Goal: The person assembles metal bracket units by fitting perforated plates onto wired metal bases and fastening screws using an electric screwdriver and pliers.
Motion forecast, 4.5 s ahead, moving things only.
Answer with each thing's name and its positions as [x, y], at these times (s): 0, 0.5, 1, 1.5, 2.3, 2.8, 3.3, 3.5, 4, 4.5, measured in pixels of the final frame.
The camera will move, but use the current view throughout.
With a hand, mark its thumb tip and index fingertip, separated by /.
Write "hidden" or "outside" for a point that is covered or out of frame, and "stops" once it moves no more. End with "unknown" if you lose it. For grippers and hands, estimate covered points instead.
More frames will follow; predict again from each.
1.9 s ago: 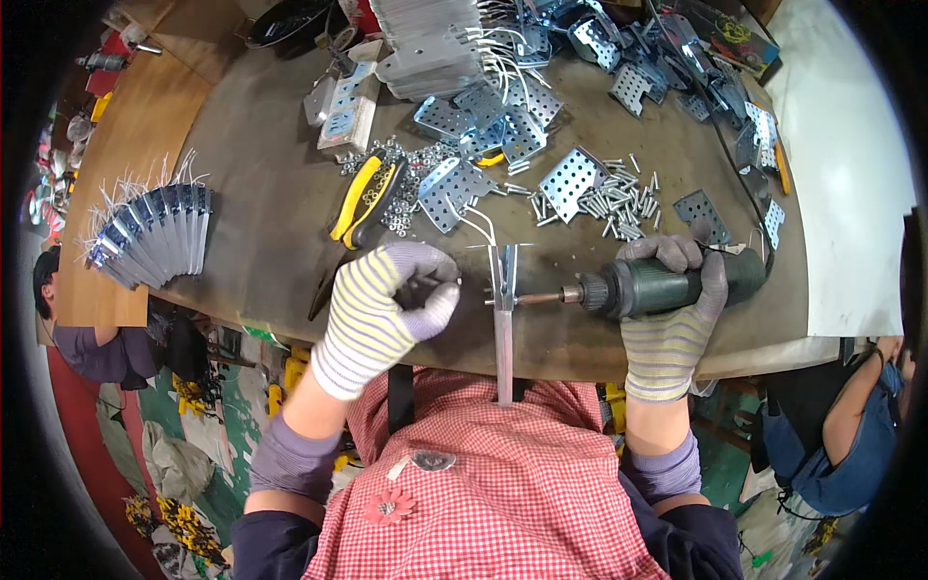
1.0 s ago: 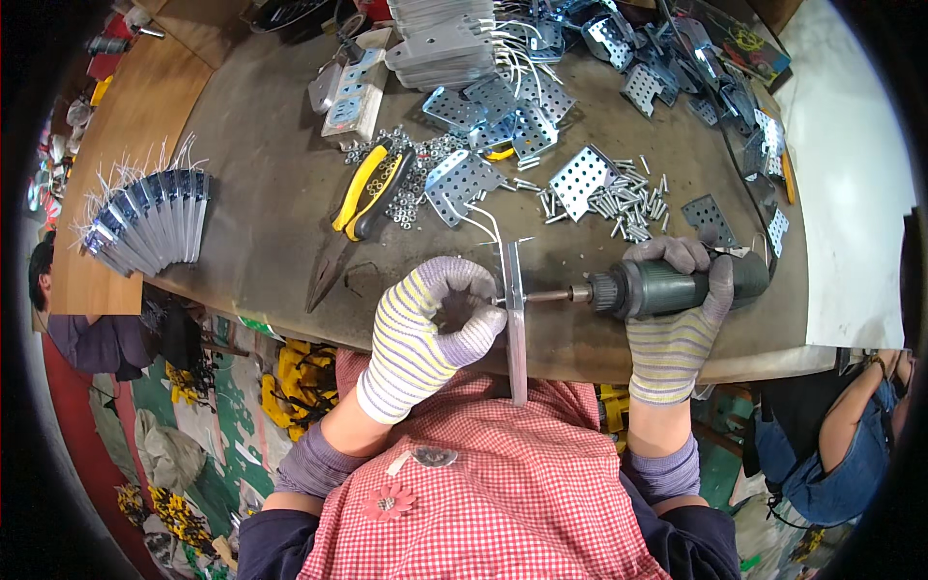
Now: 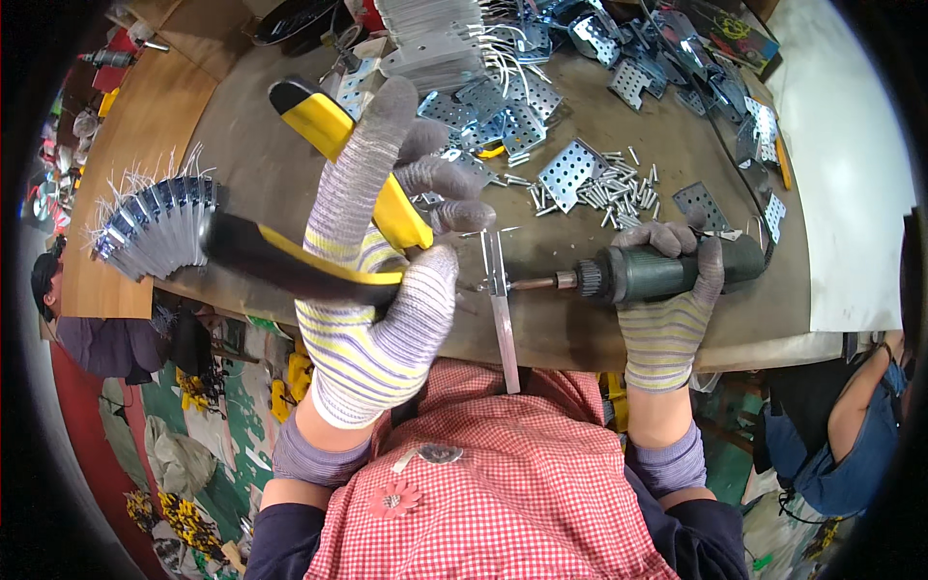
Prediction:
yellow and black pliers: [370, 246] [422, 256] [424, 253] [450, 249] [435, 182] [332, 234] stops
wired metal bracket unit with plates: [500, 302] [500, 302] [500, 302] [500, 302] [500, 302] [500, 302] [482, 290] [482, 286] stops
left hand: [478, 240]/[378, 94] [521, 229]/[497, 118] [510, 224]/[484, 133] [565, 250]/[555, 179] [554, 208]/[516, 102] [393, 215]/[388, 185] [465, 376]/[454, 270] [472, 363]/[438, 257] [436, 333]/[437, 252] [417, 248]/[415, 236]
right hand: [717, 245]/[700, 215] [718, 245]/[699, 215] [720, 248]/[707, 227] [723, 251]/[706, 243] [731, 250]/[703, 224] [736, 250]/[702, 210] [733, 246]/[700, 219] [723, 245]/[692, 228] [731, 252]/[705, 224] [729, 257]/[704, 229]

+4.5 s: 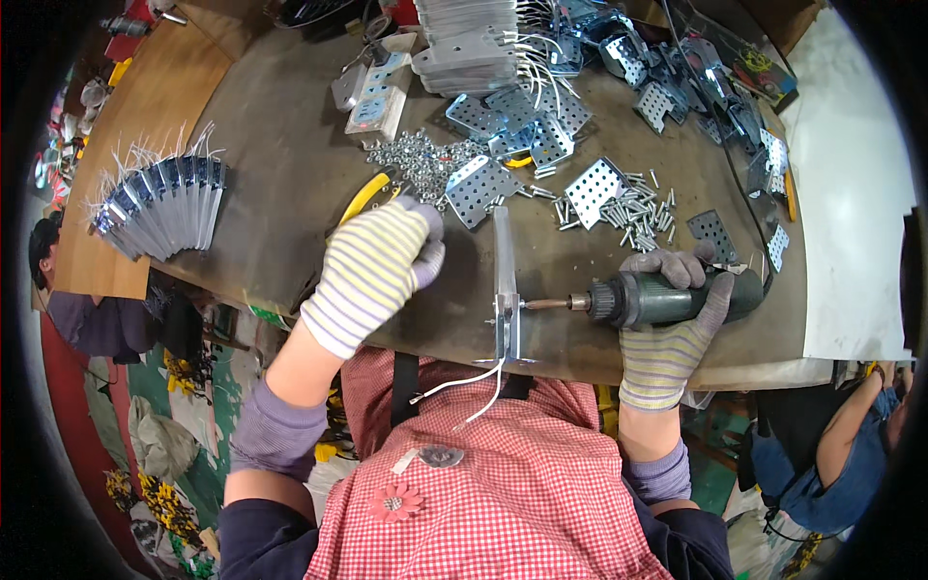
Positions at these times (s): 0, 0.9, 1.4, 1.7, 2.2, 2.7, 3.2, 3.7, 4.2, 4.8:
yellow and black pliers: [358, 203] [358, 203] [358, 203] [358, 203] [358, 203] [358, 203] [358, 203] [358, 203] [252, 215] [455, 244]
wired metal bracket unit with plates: [506, 293] [502, 294] [503, 293] [503, 293] [503, 291] [504, 288] [507, 282] [507, 280] [232, 206] [232, 206]
left hand: [433, 251]/[433, 239] [483, 310]/[476, 296] [485, 315]/[480, 295] [484, 310]/[478, 297] [497, 295]/[480, 294] [499, 296]/[484, 294] [511, 297]/[500, 291] [500, 295]/[492, 285] [273, 212]/[289, 160] [581, 280]/[597, 203]

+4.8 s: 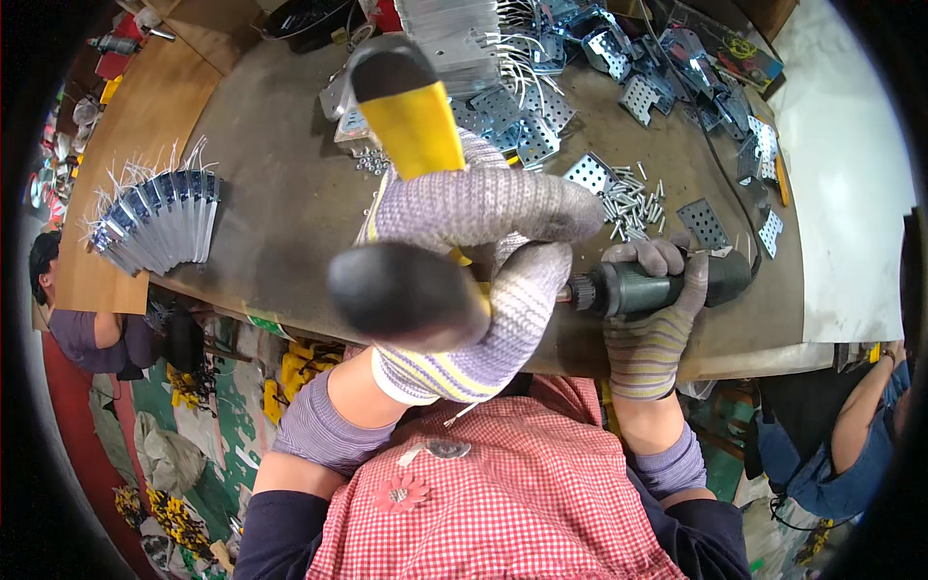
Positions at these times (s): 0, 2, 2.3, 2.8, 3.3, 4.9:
green electric screwdriver: [645, 289] [747, 250] stops
yellow and black pliers: [442, 239] [385, 240] stops
bunch of bluish perforated plates: [663, 67] [663, 67] [663, 67] [672, 65] [564, 37] [576, 96]
left hand: [569, 271]/[580, 194] [370, 116]/[350, 75] [440, 95]/[430, 50] [455, 79]/[444, 46] [445, 81]/[430, 29] [440, 273]/[533, 275]
right hand: [716, 261]/[681, 233] [604, 387]/[612, 301] [548, 262]/[578, 129] [684, 32]/[702, 29] [566, 54]/[605, 38] [761, 176]/[767, 163]

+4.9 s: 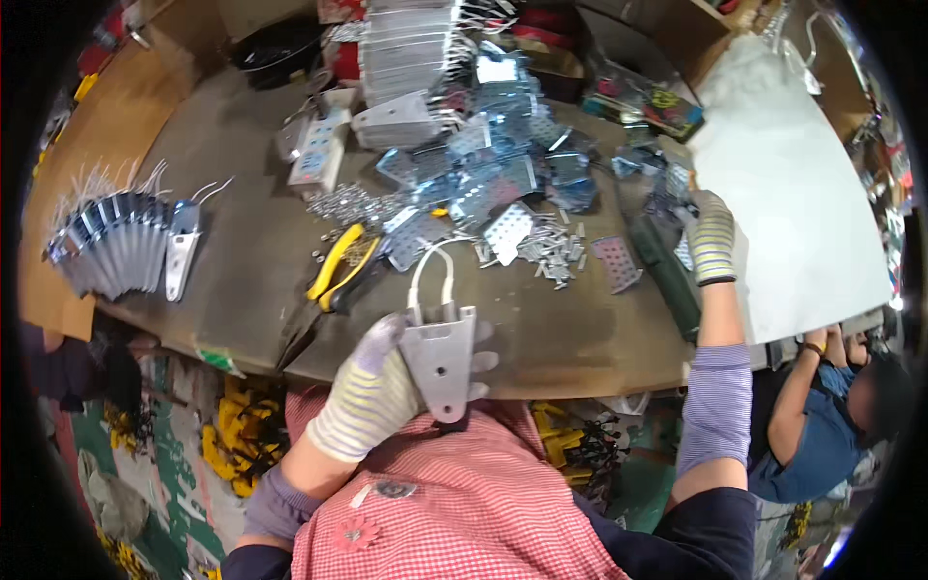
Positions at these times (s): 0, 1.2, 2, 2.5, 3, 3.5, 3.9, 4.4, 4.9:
tapered metal base with white wires: [441, 360] [411, 375] [455, 415] [433, 382] [430, 377] [440, 379] [459, 390] [465, 388] [473, 393]
perforated metal plate: hidden [527, 306] [466, 372] [434, 326] [429, 315] [439, 311] [472, 287] [477, 282] [481, 290]
small silver screws: hidden hidden hidden [545, 250] [486, 327] [498, 318] [444, 325] hidden hidden
left hand: [393, 307]/[471, 311] [370, 305]/[444, 341] [449, 372]/[470, 374] [422, 344]/[449, 333] [419, 341]/[442, 329] [428, 351]/[452, 321] [451, 346]/[466, 327] [461, 348]/[478, 332] [461, 350]/[477, 323]
right hand: [681, 211]/[687, 199] [525, 346]/[532, 328] [500, 371]/[490, 347] [559, 260]/[550, 236] [497, 337]/[499, 281] [491, 329]/[511, 286] [471, 341]/[454, 312] [481, 328]/[468, 299] [470, 370]/[454, 328]

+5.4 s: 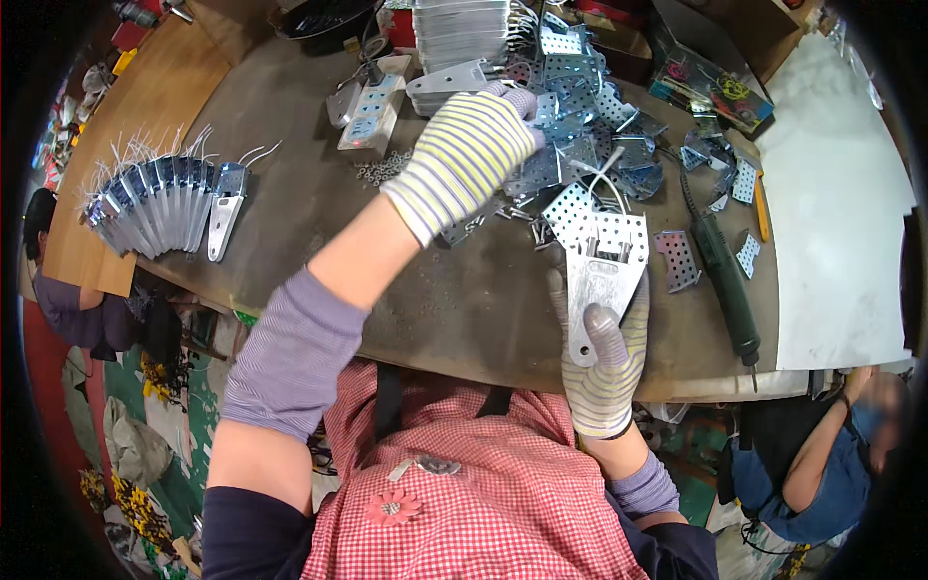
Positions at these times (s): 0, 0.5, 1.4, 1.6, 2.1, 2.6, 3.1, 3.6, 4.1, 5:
green electric screwdriver: [725, 284] [725, 284] [725, 284] [725, 284] [728, 279] [655, 295] [676, 296] [644, 307] stops
tapered metal base with white wires: [599, 294] [532, 327] [514, 326] [499, 317] [499, 318] [497, 318] [497, 317] [497, 318] [500, 320] [492, 318]
perforated metal plate: [609, 236] [583, 248] [530, 271] [507, 283] [511, 283] [507, 281] [505, 283] [507, 283] [511, 283] [502, 281]
perforated metal plate: hidden [536, 264] [498, 267] [492, 282] [499, 282] [495, 281] [492, 282] [495, 283] [498, 283] [487, 280]
left hand: [512, 148]/[526, 132] [502, 253]/[522, 222] [504, 341]/[473, 230] [499, 325]/[476, 244] [505, 321]/[485, 244] [500, 320]/[480, 241] [499, 323]/[481, 244] [502, 324]/[481, 244] [500, 327]/[468, 239] [380, 284]/[394, 252]
right hand: [606, 307]/[626, 243] [537, 338]/[536, 257] [497, 362]/[528, 276] [485, 377]/[514, 286] [725, 309]/[757, 282] [704, 273]/[663, 232] [733, 289]/[707, 235] [708, 286]/[692, 287] [702, 287]/[690, 269] [704, 286]/[681, 289]

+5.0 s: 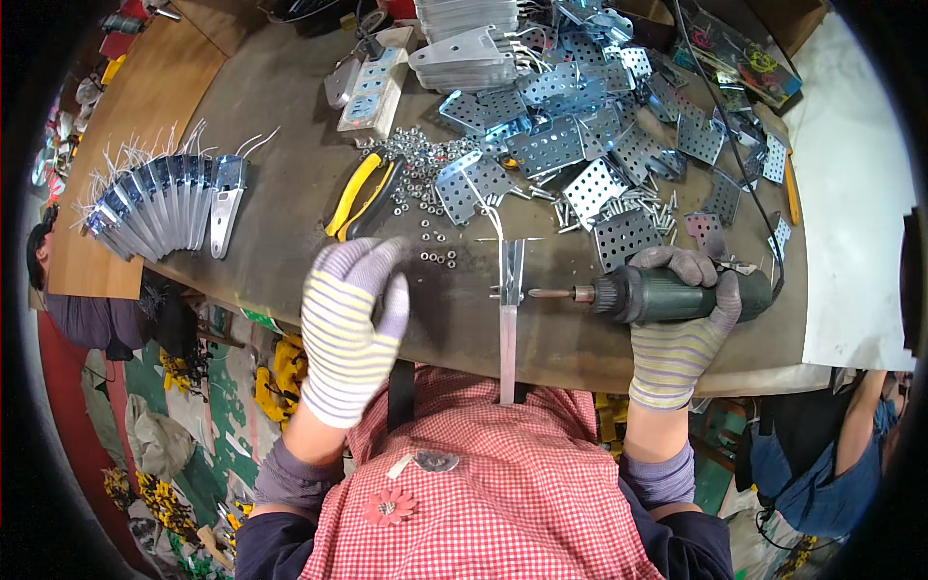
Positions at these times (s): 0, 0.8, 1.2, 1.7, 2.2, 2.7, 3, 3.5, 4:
tapered metal base with white wires: [509, 313] [509, 313] [513, 314] [511, 317] [516, 319] [509, 319] [504, 347] [507, 297] [508, 296]
perforated metal plate: [519, 271] [519, 271] [521, 273] [519, 276] [524, 275] [513, 274] [520, 398] [519, 339] [520, 338]
perforated metal plate: [503, 271] [503, 271] [506, 272] [507, 276] [511, 273] [501, 275] [490, 394] [504, 339] [507, 338]
left hand: [385, 278]/[398, 244] [477, 307]/[473, 286] [486, 306]/[483, 288] [496, 293]/[488, 286] [509, 305]/[502, 290] [472, 219]/[478, 230] [471, 388]/[459, 346] [492, 373]/[494, 288] [537, 382]/[534, 267]
right hand: [738, 278]/[713, 279] [739, 282]/[711, 284] [736, 284]/[724, 264] [736, 282]/[721, 259] [732, 275]/[717, 256] [738, 275]/[703, 244] [748, 279]/[720, 255] [750, 287]/[713, 287] [736, 281]/[720, 267]

